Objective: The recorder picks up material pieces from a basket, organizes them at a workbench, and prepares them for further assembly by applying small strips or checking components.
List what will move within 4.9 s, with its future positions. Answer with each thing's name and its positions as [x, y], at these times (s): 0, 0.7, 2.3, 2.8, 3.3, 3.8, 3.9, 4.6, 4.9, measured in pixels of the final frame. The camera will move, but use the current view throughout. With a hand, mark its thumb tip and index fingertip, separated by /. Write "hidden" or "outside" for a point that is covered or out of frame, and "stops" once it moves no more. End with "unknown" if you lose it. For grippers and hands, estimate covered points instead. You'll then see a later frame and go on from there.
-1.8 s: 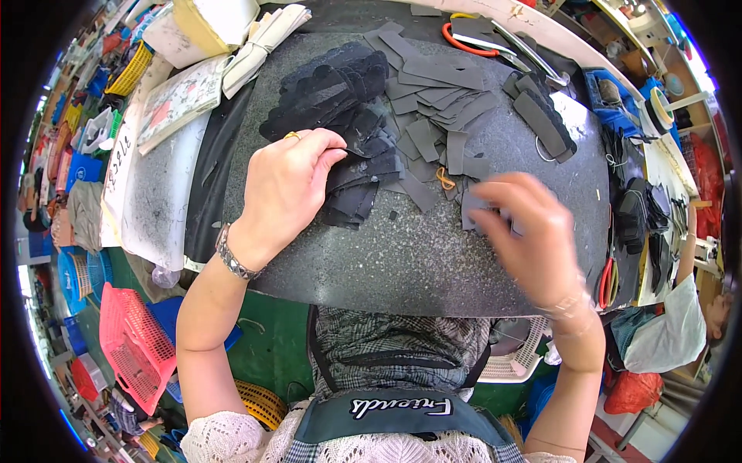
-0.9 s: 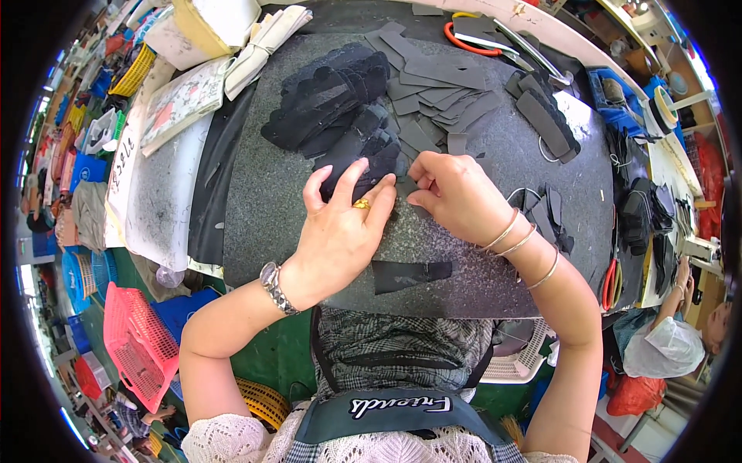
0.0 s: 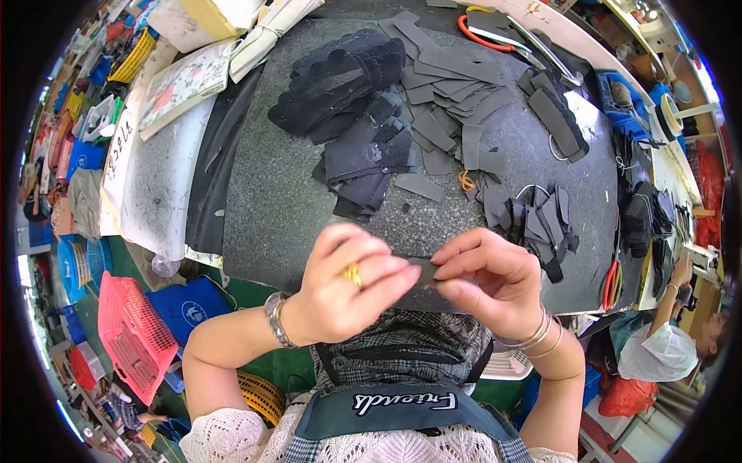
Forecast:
small gray strip: [422, 272] [400, 271] hidden hidden hidden hidden hidden hidden hidden
black fabric piece: hidden hidden [350, 161] [354, 143] [420, 266] [402, 262] [402, 262] hidden hidden
small gray strip: [419, 186] [419, 186] [419, 186] [419, 186] [415, 192] [412, 276] [411, 276] [542, 227] [528, 201]
left hand: [397, 291]/[412, 270] [376, 308]/[387, 296] [323, 160]/[344, 152] [312, 127]/[335, 123] [387, 304]/[401, 285] [383, 317]/[397, 299] [383, 321]/[395, 303] [346, 167]/[361, 149] [308, 120]/[319, 104]
right hand: [439, 279]/[438, 266] [415, 265]/[414, 253] [375, 232]/[364, 184] [376, 218]/[364, 180] [441, 214]/[433, 198] [427, 269]/[425, 265] [426, 269]/[426, 264] [552, 244]/[563, 219] [390, 217]/[368, 186]

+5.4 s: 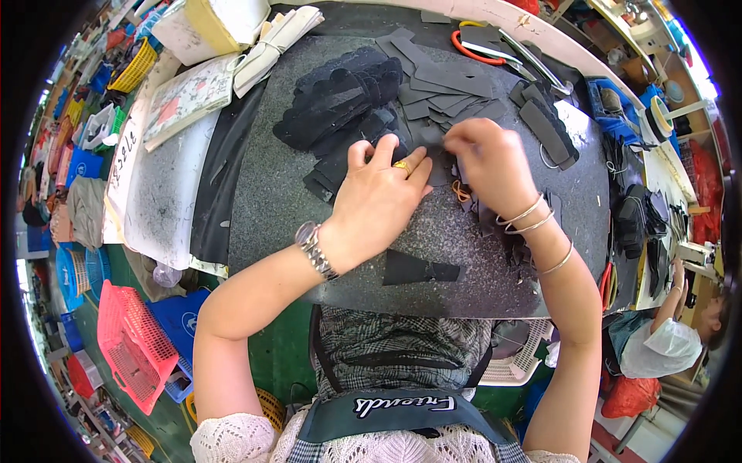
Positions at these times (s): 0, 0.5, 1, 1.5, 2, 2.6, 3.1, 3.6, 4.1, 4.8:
black fabric piece: [420, 270] [420, 270] [420, 270] [420, 270] [402, 258] [518, 262] hidden hidden hidden hidden
small gray strip: [434, 137] [419, 260] [408, 268] [404, 269] [400, 272] [515, 243] [543, 249] hidden hidden hidden
black fabric piece: hidden hidden hidden hidden hidden [336, 165] [252, 109] [407, 218] stops
small gray strip: hidden hidden hidden hidden hidden [463, 162] [463, 162] [464, 179] [444, 243] [391, 277]
left hand: [418, 193]/[428, 161] [384, 274]/[396, 259] [374, 302]/[386, 288] [378, 306]/[384, 295] [358, 307]/[377, 284] [325, 159]/[326, 160] [233, 109]/[241, 89] [459, 160]/[467, 127] [410, 261]/[428, 256] [373, 320]/[382, 299]
right hand: [454, 148]/[448, 142] [447, 263]/[443, 261] [422, 265]/[424, 275] [416, 268]/[425, 277] [433, 302]/[423, 268] [534, 261]/[540, 237] [368, 211]/[348, 180] [484, 184]/[485, 174] [440, 254]/[422, 237] [400, 272]/[412, 278]

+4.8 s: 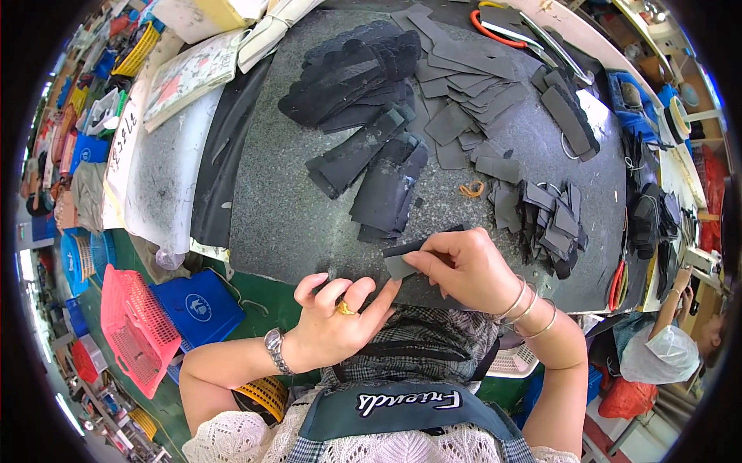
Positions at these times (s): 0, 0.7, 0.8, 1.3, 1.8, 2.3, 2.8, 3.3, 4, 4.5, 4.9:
black fabric piece: [420, 243] [425, 267] [507, 249] hidden hidden hidden hidden hidden hidden hidden hidden
small gray strip: [403, 265] [433, 264] [512, 246] [544, 242] hidden hidden hidden hidden hidden hidden hidden
black fabric piece: hidden hidden [366, 205] [254, 102] [448, 258] [437, 258] [437, 258] [437, 258] [435, 262] hidden hidden
small gray strip: hidden hidden hidden hidden [510, 205] [470, 208] [434, 257] [449, 261] hidden hidden hidden
left hand: [381, 309]/[393, 288] [377, 222]/[382, 185] [349, 219]/[361, 195] [239, 138]/[230, 94] [403, 270]/[414, 248] [445, 240]/[447, 205] [400, 272]/[405, 258] [376, 296]/[394, 276] [373, 293]/[391, 272] [319, 193]/[333, 170] [308, 160]/[322, 142]
right hand: [413, 260]/[425, 267] [448, 278]/[458, 257] [526, 259]/[541, 251] [399, 231]/[381, 195] [518, 191]/[525, 169] [483, 216]/[485, 206] [461, 262]/[469, 248] [461, 271]/[462, 257] [429, 255]/[457, 229] [516, 248]/[532, 235] [347, 243]/[337, 201]

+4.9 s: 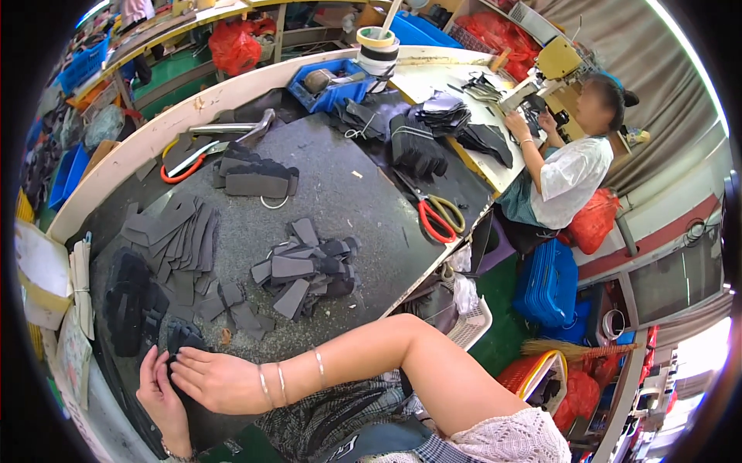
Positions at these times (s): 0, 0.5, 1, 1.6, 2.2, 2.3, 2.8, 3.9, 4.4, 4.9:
small gray strip: hidden hidden [224, 305] [189, 334] [248, 387] [240, 362] [229, 381] [283, 284] [273, 290] hidden
black fabric piece: hidden hidden hidden hidden hidden hidden hidden hidden [207, 335] [301, 346]
left hand: [158, 365]/[155, 348] [250, 396]/[241, 375] [224, 316]/[215, 294] [186, 347]/[185, 341] [260, 418]/[251, 412] [262, 413]/[248, 399] [262, 412]/[250, 396] [188, 368]/[179, 355] [194, 388]/[188, 374] [252, 350]/[239, 317]
right hand: [209, 398]/[182, 380] [264, 271]/[257, 259] [244, 297]/[233, 280] [208, 278]/[201, 274] [254, 383]/[251, 379] [240, 362]/[240, 357] [225, 382]/[225, 373] [295, 283]/[269, 263] [215, 335]/[180, 325] [267, 316]/[247, 302]

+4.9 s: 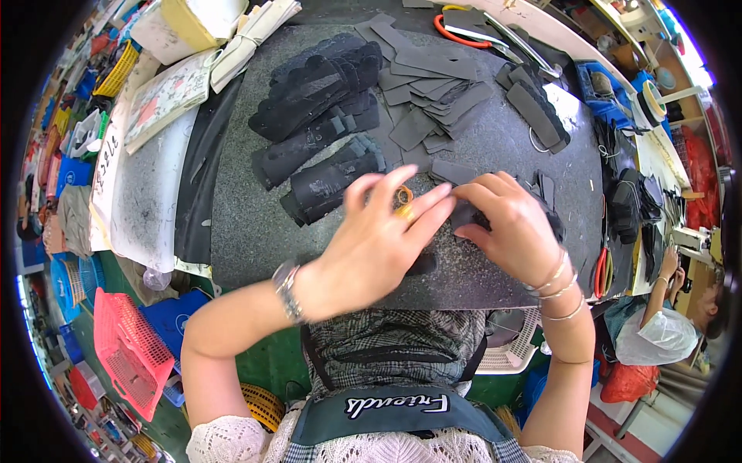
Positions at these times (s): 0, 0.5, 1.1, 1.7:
small gray strip: [464, 215] [457, 200] [433, 252] [404, 307]
left hand: [416, 240]/[445, 204] [421, 221]/[442, 194] [446, 240]/[432, 235] [388, 319]/[380, 311]
right hand: [465, 225]/[464, 197] [476, 205]/[483, 195] [454, 214]/[468, 189] [421, 305]/[420, 298]

